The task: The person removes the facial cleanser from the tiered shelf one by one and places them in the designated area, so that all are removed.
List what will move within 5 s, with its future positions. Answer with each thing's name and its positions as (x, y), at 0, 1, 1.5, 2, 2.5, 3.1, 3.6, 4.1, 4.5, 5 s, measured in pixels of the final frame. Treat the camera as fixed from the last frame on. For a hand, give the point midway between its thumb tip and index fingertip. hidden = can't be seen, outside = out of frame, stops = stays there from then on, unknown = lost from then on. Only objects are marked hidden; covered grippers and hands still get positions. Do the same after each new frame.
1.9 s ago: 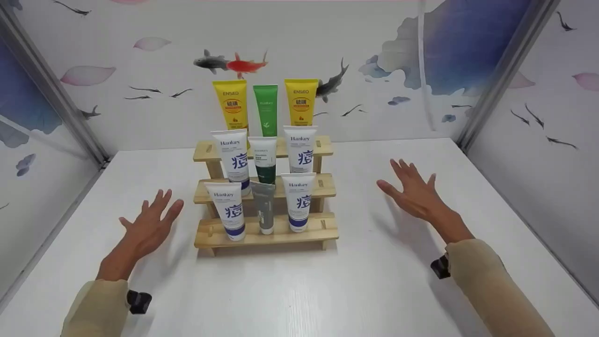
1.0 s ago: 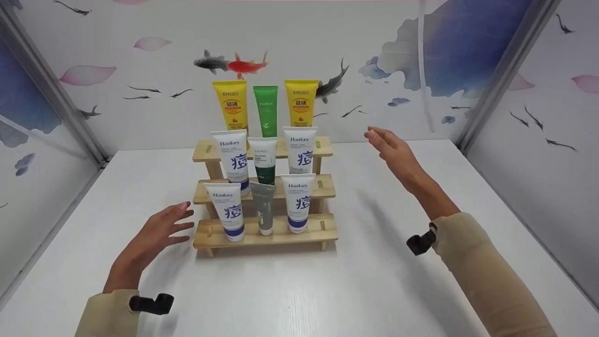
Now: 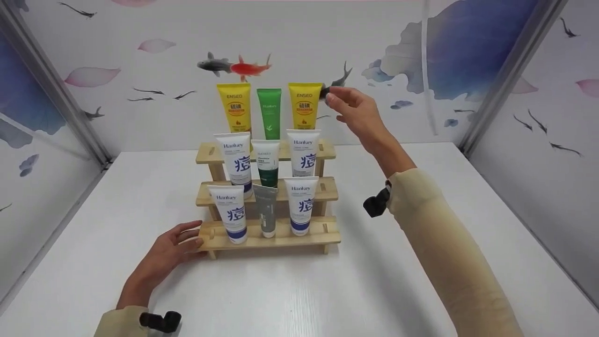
yellow cleanser tube: (304, 110) (307, 110) (334, 108) (366, 121) (372, 145) (362, 173) (353, 187) (355, 191) stops
right hand: (332, 97) (317, 94) (345, 85) (379, 96) (387, 123) (373, 151) (364, 165) (364, 172) (362, 176) (364, 179)

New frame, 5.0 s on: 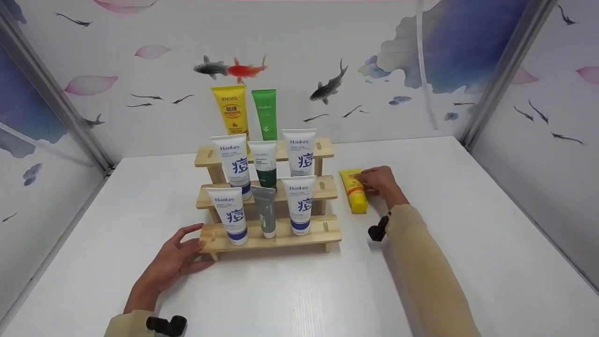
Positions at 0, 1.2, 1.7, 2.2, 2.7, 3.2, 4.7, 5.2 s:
green cleanser tube: (266, 116) (266, 116) (266, 116) (266, 116) (266, 116) (266, 116) (356, 112) (378, 136)
right hand: (364, 176) (353, 117) (319, 87) (295, 92) (277, 101) (278, 103) (369, 93) (388, 117)

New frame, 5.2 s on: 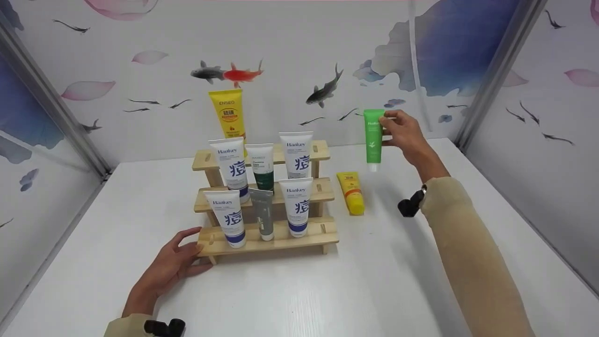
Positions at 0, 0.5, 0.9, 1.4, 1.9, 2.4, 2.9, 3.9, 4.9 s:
green cleanser tube: (373, 139) (376, 168) (374, 184) (370, 190) (370, 191) stops
right hand: (383, 119) (384, 147) (382, 163) (379, 172) (379, 175) (377, 179) (379, 174) (340, 112) (269, 104)

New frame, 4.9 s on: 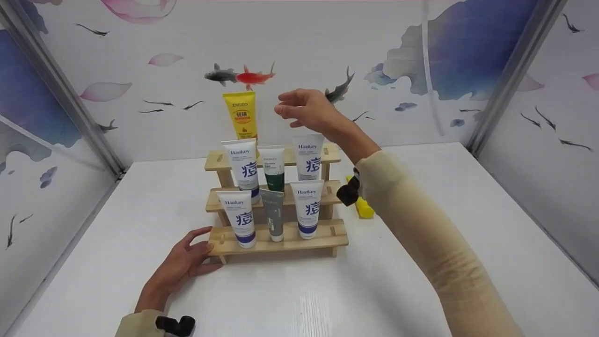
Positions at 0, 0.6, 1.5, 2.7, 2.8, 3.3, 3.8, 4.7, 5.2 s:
yellow cleanser tube: (243, 119) (243, 119) (243, 119) (300, 98) (310, 97) (348, 105) (378, 123) (402, 163) (403, 183)
right hand: (282, 107) (268, 103) (251, 109) (309, 80) (319, 79) (357, 85) (388, 104) (411, 144) (412, 163)

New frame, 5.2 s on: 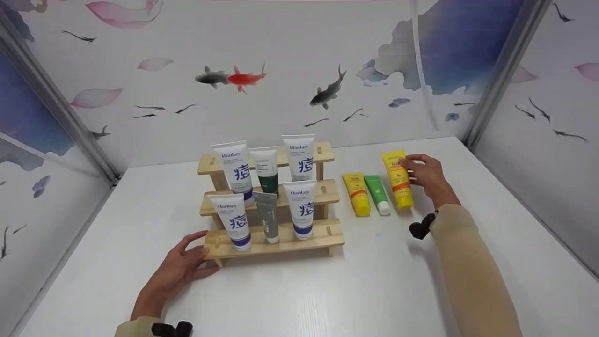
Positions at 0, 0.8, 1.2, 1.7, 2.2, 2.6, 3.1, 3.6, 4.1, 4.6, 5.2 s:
white and blue Hankey cleanser tube: (300, 163) (300, 163) (300, 163) (300, 163) (300, 163) (300, 163) (300, 163) (301, 162) (300, 162) (321, 157) (371, 149)
right hand: (407, 159) (404, 171) (402, 175) (403, 178) (394, 156) (364, 144) (329, 149) (313, 159) (308, 160) (329, 150) (378, 139)

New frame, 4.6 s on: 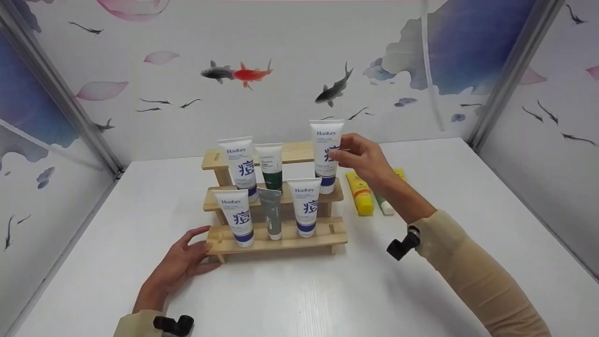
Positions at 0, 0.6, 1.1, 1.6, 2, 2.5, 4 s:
white and blue Hankey cleanser tube: (326, 154) (377, 148) (413, 153) (423, 163) (424, 171) (421, 184) (421, 188)
right hand: (335, 148) (384, 138) (421, 141) (430, 152) (432, 158) (430, 172) (414, 155)

